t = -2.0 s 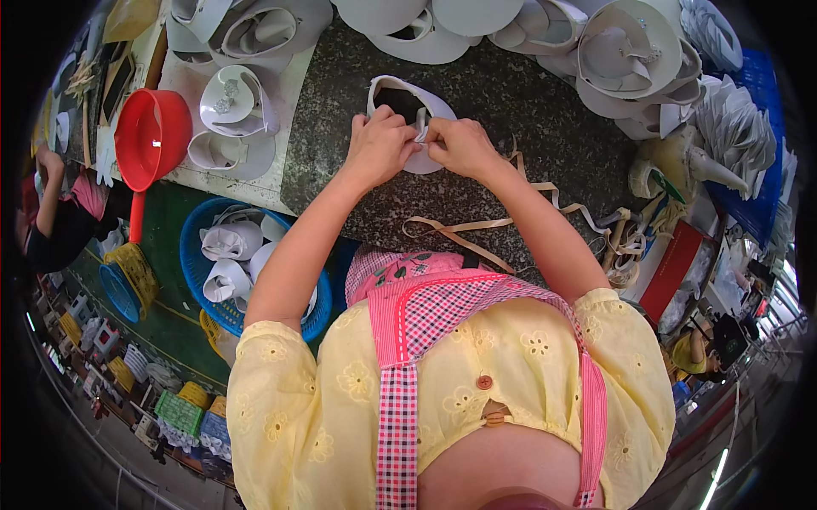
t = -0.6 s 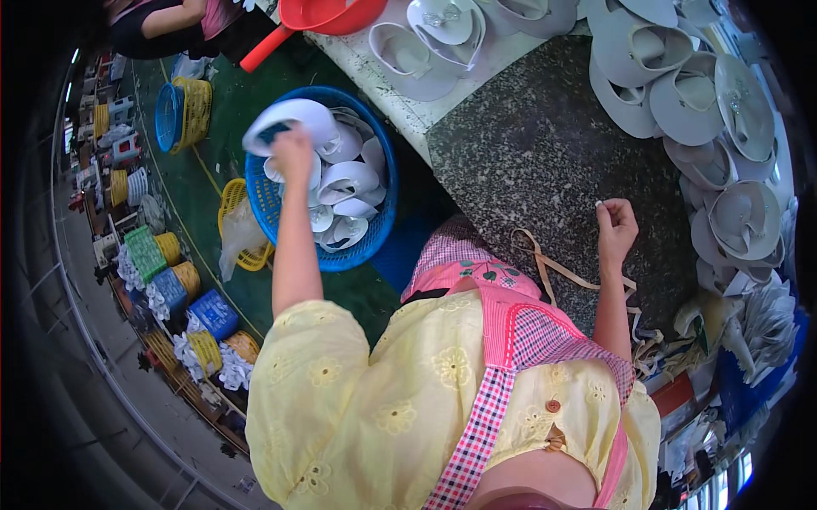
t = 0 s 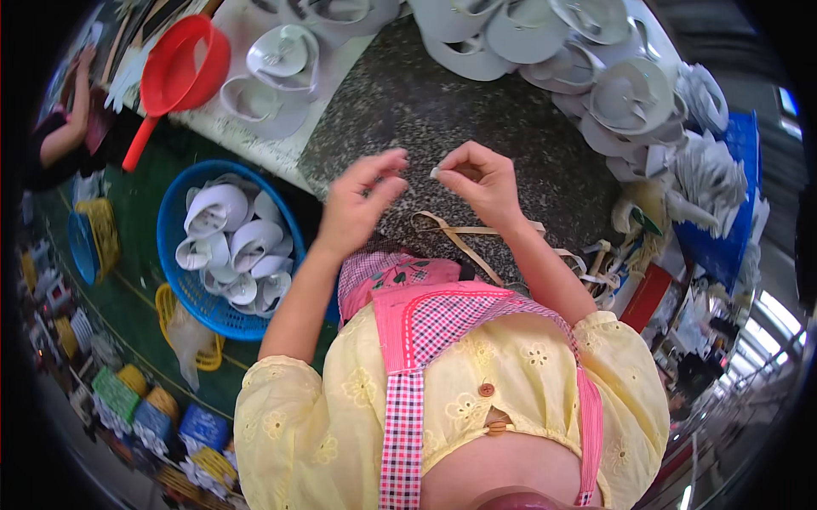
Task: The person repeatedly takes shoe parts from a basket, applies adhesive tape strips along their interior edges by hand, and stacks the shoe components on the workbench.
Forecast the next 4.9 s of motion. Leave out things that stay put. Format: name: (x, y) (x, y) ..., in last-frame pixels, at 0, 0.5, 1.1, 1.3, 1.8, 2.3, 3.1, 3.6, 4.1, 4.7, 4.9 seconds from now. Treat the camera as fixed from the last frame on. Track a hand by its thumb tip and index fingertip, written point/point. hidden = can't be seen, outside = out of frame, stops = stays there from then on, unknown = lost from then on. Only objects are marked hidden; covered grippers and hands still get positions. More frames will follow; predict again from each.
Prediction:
white shoe upper: (283, 57) (283, 57) (283, 57) (283, 57) (402, 108) (423, 134) (417, 133) (420, 132) (258, 107) (283, 94) (211, 139)
white shoe upper: (263, 106) (263, 106) (263, 106) (263, 106) (263, 106) (263, 106) (263, 106) (263, 106) (263, 106) (263, 106) (203, 169)
long tan and white adhesive tape strip: (498, 231) (521, 232) (491, 242) (476, 237) (504, 220) (510, 218) (500, 221) (501, 220) (499, 219) (500, 222) (493, 222)
left hand: (400, 185)/(399, 155) (471, 181)/(467, 180) (456, 201)/(454, 197) (448, 192)/(440, 182) (392, 86)/(392, 98) (411, 152)/(422, 137) (422, 156)/(421, 148) (426, 153)/(423, 147) (278, 132)/(269, 124) (294, 123)/(289, 103) (234, 156)/(213, 138)
right hand: (440, 174)/(443, 168) (507, 195)/(509, 185) (467, 218)/(460, 213) (467, 200)/(469, 200) (491, 183)/(488, 174) (453, 160)/(456, 156) (431, 154)/(438, 146) (440, 151)/(444, 144) (491, 145)/(498, 145) (472, 155)/(477, 153) (487, 150)/(491, 151)

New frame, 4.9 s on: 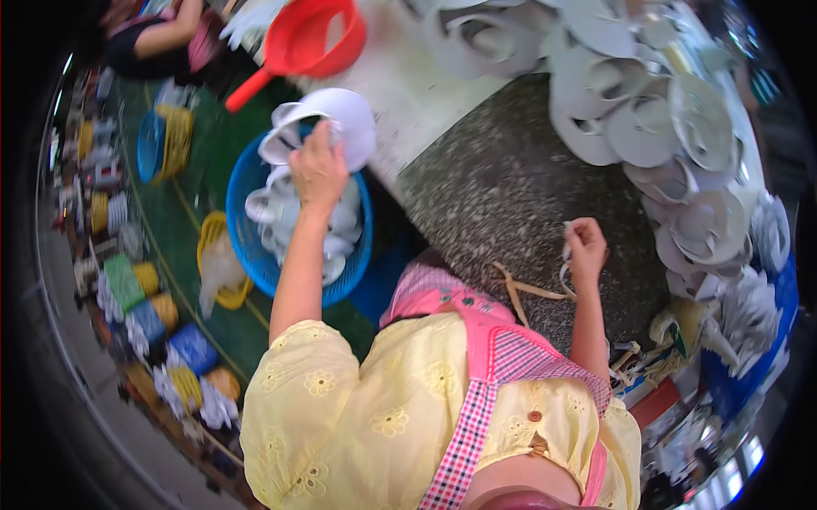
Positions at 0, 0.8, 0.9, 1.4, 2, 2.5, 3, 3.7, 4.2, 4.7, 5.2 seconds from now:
white shoe upper: (329, 125) (287, 268) (281, 267) (303, 304) hidden hidden hidden hidden hidden hidden hidden
white shoe upper: (306, 143) (273, 210) (273, 210) (273, 210) hidden hidden hidden hidden hidden hidden hidden
white shoe upper: hidden hidden hidden hidden outside outside (576, 200) (564, 202) (562, 202) (567, 203) (574, 208)
white shoe upper: hidden hidden hidden hidden hidden outside (536, 146) (532, 158) stops
white shoe upper: hidden hidden hidden hidden hidden outside (568, 142) (568, 158) stops
long tan and white adhesive tape strip: (549, 293) (527, 290) (528, 293) (538, 328) (556, 298) (561, 293) (567, 299) (558, 301) (556, 301) (553, 304) (560, 304)
left hand: (340, 144)/(326, 120) (277, 264)/(276, 260) (279, 247)/(278, 245) (508, 282)/(505, 278) (478, 17)/outside outside (524, 214)/(568, 205) (538, 226)/(553, 210) (552, 225)/(548, 216) (557, 225)/(555, 217) (560, 229)/(562, 224)
right hand: (568, 227)/(572, 228) (508, 221)/(503, 215) (509, 228)/(505, 222) (509, 289)/(520, 283) (549, 234)/(549, 235) (561, 216)/(561, 217) (603, 268)/(602, 265) (563, 230)/(562, 228) (559, 227)/(559, 227) (558, 230)/(565, 228) (566, 230)/(572, 231)

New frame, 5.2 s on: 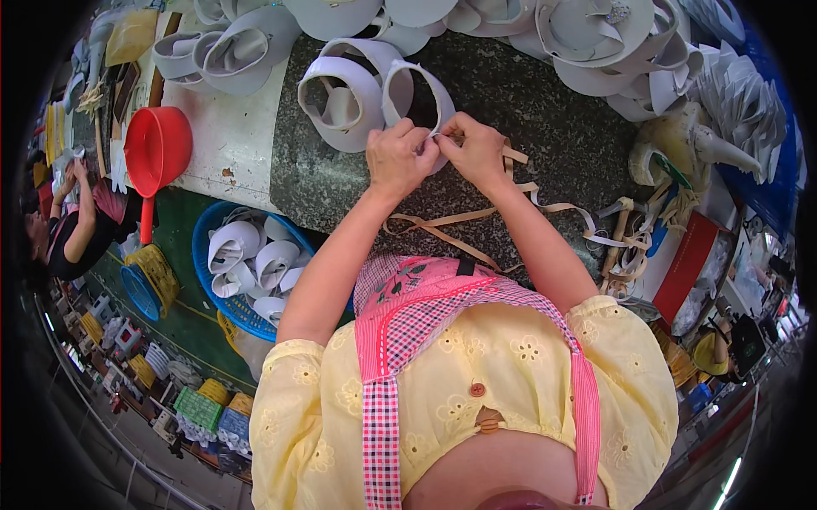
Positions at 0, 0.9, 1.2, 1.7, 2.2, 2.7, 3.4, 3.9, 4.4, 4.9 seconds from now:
white shoe upper: (419, 112) (254, 291) (245, 301) stops
long tan and white adhesive tape strip: (485, 213) (457, 225) (435, 229) (453, 222) (455, 216) (436, 238) (650, 312) (536, 213) (463, 241) (493, 173)
left hand: (429, 141)/(428, 134) (260, 295)/(251, 297) (295, 228)/(283, 211) (400, 182)/(396, 171) (368, 177)/(362, 175) (342, 194)/(333, 191) (112, 147)/(121, 131) (309, 160)/(306, 154) (356, 211)/(349, 203) (343, 139)/(338, 135)
right hand: (440, 136)/(448, 133) (416, 163)/(415, 162) (393, 183)/(386, 181) (425, 182)/(427, 171) (441, 164)/(438, 153) (432, 244)/(389, 214) (747, 334)/(746, 335) (663, 251)/(672, 229) (375, 194)/(377, 216) (374, 136)/(383, 129)

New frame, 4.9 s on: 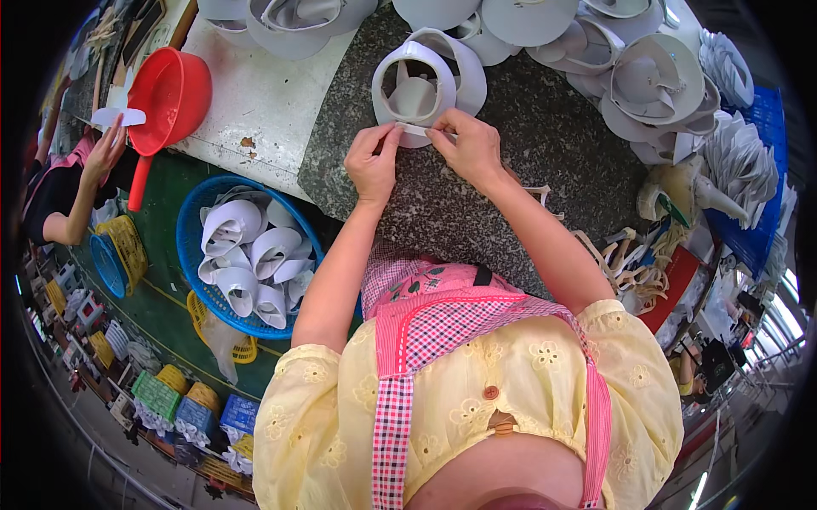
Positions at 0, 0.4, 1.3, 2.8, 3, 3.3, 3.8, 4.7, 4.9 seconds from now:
white shoe upper: (414, 93) (413, 91) (410, 83) (262, 123) (262, 123) (262, 123) (262, 123) (262, 123) hidden
white shoe upper: (457, 70) (457, 70) (457, 70) (431, 95) (437, 116) (433, 120) (434, 119) (305, 92) (255, 131)
long tan and white adhesive tape strip: (543, 193) (537, 186) (538, 184) (571, 199) (569, 196) (561, 191) (557, 202) (561, 194) (553, 195)
left hand: (398, 130)/(393, 125) (399, 124)/(393, 119) (399, 108)/(386, 96) (421, 128)/(423, 104) (417, 143)/(426, 123) (413, 154)/(424, 131) (427, 142)/(426, 134) (323, 124)/(318, 121) (259, 137)/(251, 131)
right hand: (432, 134)/(442, 129) (433, 124)/(445, 121) (420, 115)/(441, 110) (467, 142)/(471, 137) (448, 146)/(453, 140) (443, 146)/(449, 142) (443, 146)/(450, 140) (489, 124)/(498, 128) (467, 135)/(477, 135)

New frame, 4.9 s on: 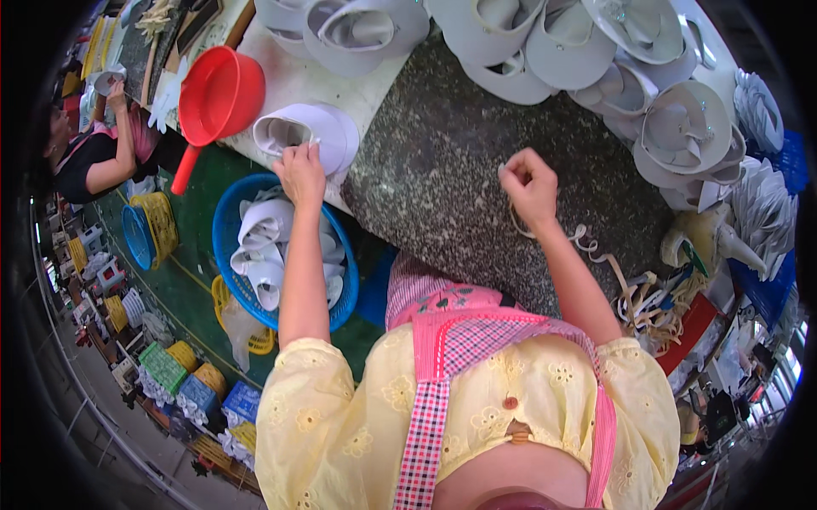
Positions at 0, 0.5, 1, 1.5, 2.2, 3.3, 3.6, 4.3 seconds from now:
white shoe upper: (365, 31) (369, 33) (493, 151) (493, 151) (487, 153) (481, 146) (348, 113) (306, 129)
long tan and white adhesive tape strip: (578, 237) (582, 244) (595, 242) (594, 243) (570, 252) (587, 223) (555, 246) (568, 244)
left hand: (311, 144)/(304, 137) (362, 58)/(368, 46) (470, 183)/(474, 168) (490, 211)/(486, 208) (492, 182)/(488, 181) (495, 164)/(490, 157) (375, 146)/(371, 141) (375, 63)/(370, 43)
right hand: (506, 170)/(515, 172) (504, 176)/(509, 173) (507, 195)/(508, 188) (506, 213)/(510, 192) (517, 168)/(523, 163) (502, 163)/(511, 155) (558, 143)/(564, 155) (517, 169)/(522, 170)

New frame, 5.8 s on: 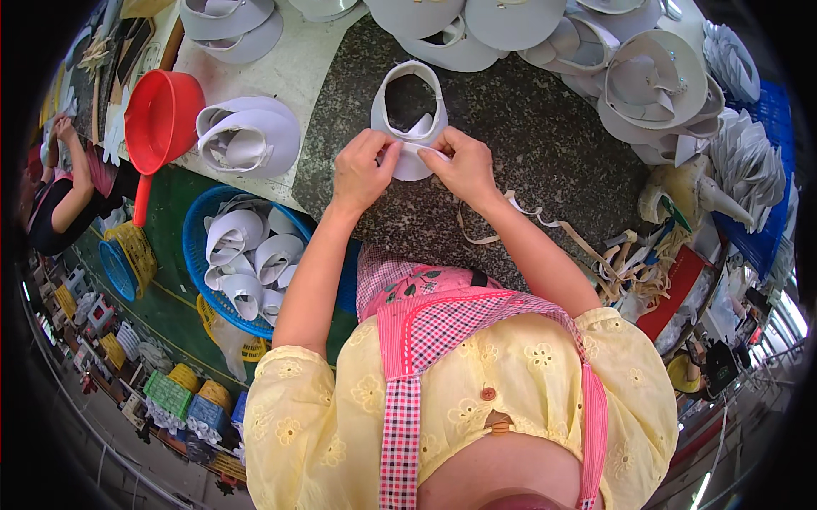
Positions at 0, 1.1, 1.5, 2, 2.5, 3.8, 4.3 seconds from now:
white shoe upper: (410, 120) (350, 121) (236, 148) (230, 181) (222, 347) hidden hidden
long tan and white adhesive tape strip: (523, 213) (515, 235) (513, 237) (492, 242) (467, 257) (643, 319) (622, 362)
left hand: (397, 147)/(390, 147) (356, 154)/(344, 148) (272, 154)/(239, 145) (280, 176)/(262, 177) (235, 323)/(231, 332) (330, 173)/(336, 164) (451, 185)/(465, 184)
right hand: (423, 154)/(436, 153) (472, 121)/(485, 129) (462, 162)/(481, 169) (468, 167)/(484, 175) (408, 177)/(426, 181) (675, 402)/(670, 400) (641, 412)/(642, 411)

